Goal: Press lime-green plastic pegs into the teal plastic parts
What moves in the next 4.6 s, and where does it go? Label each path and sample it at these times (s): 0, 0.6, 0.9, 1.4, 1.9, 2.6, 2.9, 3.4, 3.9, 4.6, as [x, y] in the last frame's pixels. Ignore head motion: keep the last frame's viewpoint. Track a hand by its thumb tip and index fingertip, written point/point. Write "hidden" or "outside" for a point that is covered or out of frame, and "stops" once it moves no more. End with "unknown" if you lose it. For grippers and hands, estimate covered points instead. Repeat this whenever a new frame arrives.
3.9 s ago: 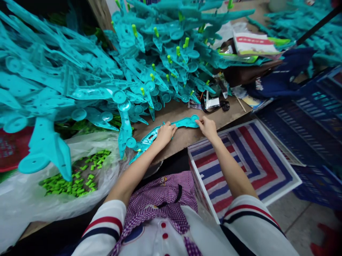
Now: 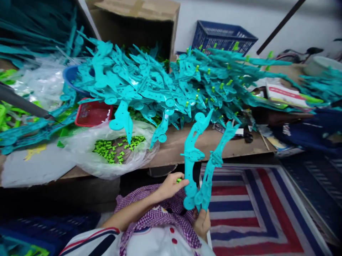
teal plastic part: [215, 160] [197, 145] [197, 149] [195, 140] [197, 140] [198, 140] [198, 140] [199, 142] stops
teal plastic part: [192, 154] [193, 144] [192, 144] [190, 139] [195, 135] stops
handful of lime-green pegs: [179, 181] hidden hidden hidden [155, 176] hidden hidden hidden hidden [159, 159]
left hand: [190, 180]/[185, 185] [184, 166]/[185, 169] [180, 162]/[183, 165] [189, 149]/[187, 150] [158, 157]/[161, 166] [172, 150]/[174, 147] [172, 156]/[173, 149] [172, 155]/[172, 149] [172, 154]/[172, 149] [157, 146]/[163, 147]
right hand: [201, 206]/[190, 205] [179, 175]/[178, 176] [188, 175]/[184, 175] [203, 135]/[198, 134] [156, 173]/[153, 170] [181, 136]/[177, 136] [173, 140]/[173, 138] [171, 142]/[171, 141] [169, 144]/[169, 143] [161, 151]/[160, 147]

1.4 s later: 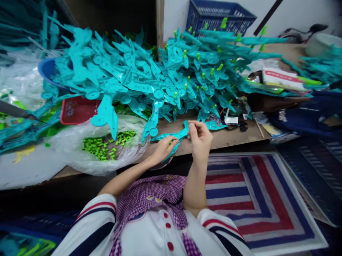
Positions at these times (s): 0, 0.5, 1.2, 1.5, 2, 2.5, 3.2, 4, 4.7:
teal plastic part: [186, 133] [188, 132] [191, 132] stops
teal plastic part: [182, 132] [186, 128] stops
handful of lime-green pegs: hidden [147, 171] hidden hidden hidden hidden [151, 154] hidden hidden
left hand: [180, 142]/[179, 143] [149, 152]/[153, 160] [164, 144]/[166, 141] [165, 150]/[166, 143] [165, 149]/[166, 143] [165, 149]/[166, 144] [148, 142]/[156, 142] [167, 151]/[168, 150] [169, 152]/[167, 150]
right hand: [191, 127]/[186, 126] [148, 168]/[145, 166] [172, 130]/[169, 129] [164, 134]/[165, 132] [163, 136]/[163, 135] [162, 138]/[162, 138] [150, 146]/[150, 142] [173, 147]/[171, 143] [171, 150]/[170, 150]

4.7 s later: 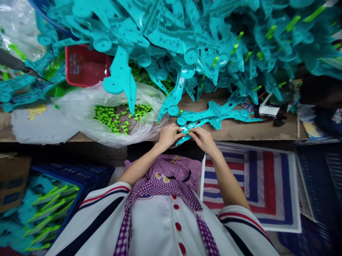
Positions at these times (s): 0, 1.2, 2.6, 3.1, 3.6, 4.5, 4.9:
teal plastic part: [215, 119] [217, 124] [219, 120] [219, 121] [225, 121] [212, 126] [211, 131]
teal plastic part: [214, 110] [214, 110] [214, 110] [214, 110] [214, 110] [210, 113] [210, 118]
left hand: [185, 134]/[182, 131] [178, 118]/[183, 116] [214, 120]/[216, 114] [212, 121]/[214, 113] [223, 112]/[221, 112] [225, 115]/[217, 110] [223, 123]/[220, 114]
right hand: [190, 133]/[187, 133] [185, 132]/[186, 121] [260, 125]/[257, 123] [252, 127]/[247, 124] [244, 127]/[249, 118] [264, 125]/[252, 128] [247, 104]/[246, 105]

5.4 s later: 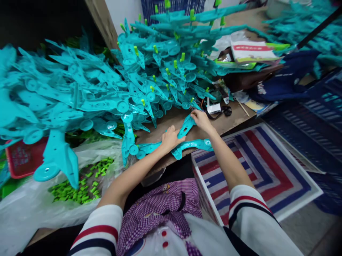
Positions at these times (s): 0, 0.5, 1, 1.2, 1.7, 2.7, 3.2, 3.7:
teal plastic part: [177, 151] [177, 151] [179, 151] [180, 151] [177, 155] [177, 64] outside hidden
teal plastic part: [172, 140] [172, 140] [175, 143] [178, 146] [174, 153] [175, 50] outside hidden
handful of lime-green pegs: hidden hidden hidden hidden hidden [133, 165] [114, 206] [107, 213]
left hand: [185, 137]/[181, 131] [185, 137]/[181, 133] [191, 142]/[187, 137] [193, 152]/[191, 144] [186, 161]/[189, 149] [137, 152]/[149, 145] [121, 199]/[129, 188] [110, 210]/[121, 196]
right hand: [191, 115]/[189, 114] [189, 116]/[188, 116] [234, 135]/[230, 135] [227, 145]/[213, 149] [213, 149]/[210, 151] unknown

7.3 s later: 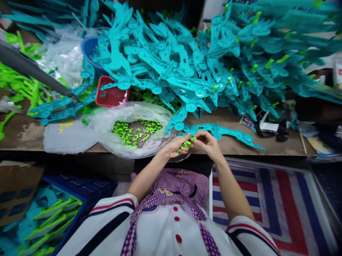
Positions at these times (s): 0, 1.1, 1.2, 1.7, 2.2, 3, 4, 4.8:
teal plastic part: [216, 132] [218, 132] [217, 132] [217, 132] [214, 130] [216, 126] [207, 127] [208, 127]
handful of lime-green pegs: [187, 143] hidden hidden hidden hidden [176, 150] hidden hidden
left hand: [193, 133]/[195, 142] [181, 143]/[181, 140] [181, 143]/[182, 140] [180, 144]/[182, 141] [179, 141]/[179, 136] [186, 148]/[189, 145] [214, 136]/[214, 134] [214, 137]/[215, 134]
right hand: [195, 140]/[195, 136] [194, 138]/[192, 136] [194, 138]/[192, 137] [191, 141]/[191, 142] [185, 135]/[185, 133] [209, 139]/[205, 136] [248, 131]/[246, 133] [246, 131]/[246, 135]

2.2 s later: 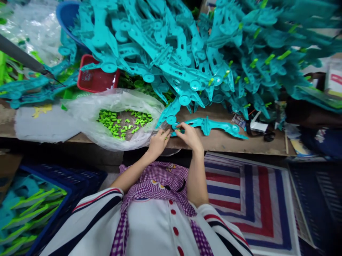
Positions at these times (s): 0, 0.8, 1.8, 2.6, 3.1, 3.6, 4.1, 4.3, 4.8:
teal plastic part: [206, 126] [208, 122] [200, 122] [201, 122] [200, 122] [204, 123] [257, 124] outside outside
handful of lime-green pegs: hidden [165, 145] hidden hidden hidden hidden hidden [172, 144] [136, 170]
left hand: [170, 135]/[171, 130] [176, 143]/[179, 140] [205, 132]/[207, 130] [206, 133]/[207, 130] [207, 131]/[205, 132] [209, 130]/[203, 134] unknown
right hand: [177, 129]/[176, 128] [200, 135]/[197, 132] [239, 128]/[237, 131] [238, 129]/[237, 132] [230, 130]/[233, 133] [232, 136]/[237, 127] [292, 159]/[300, 154] outside outside

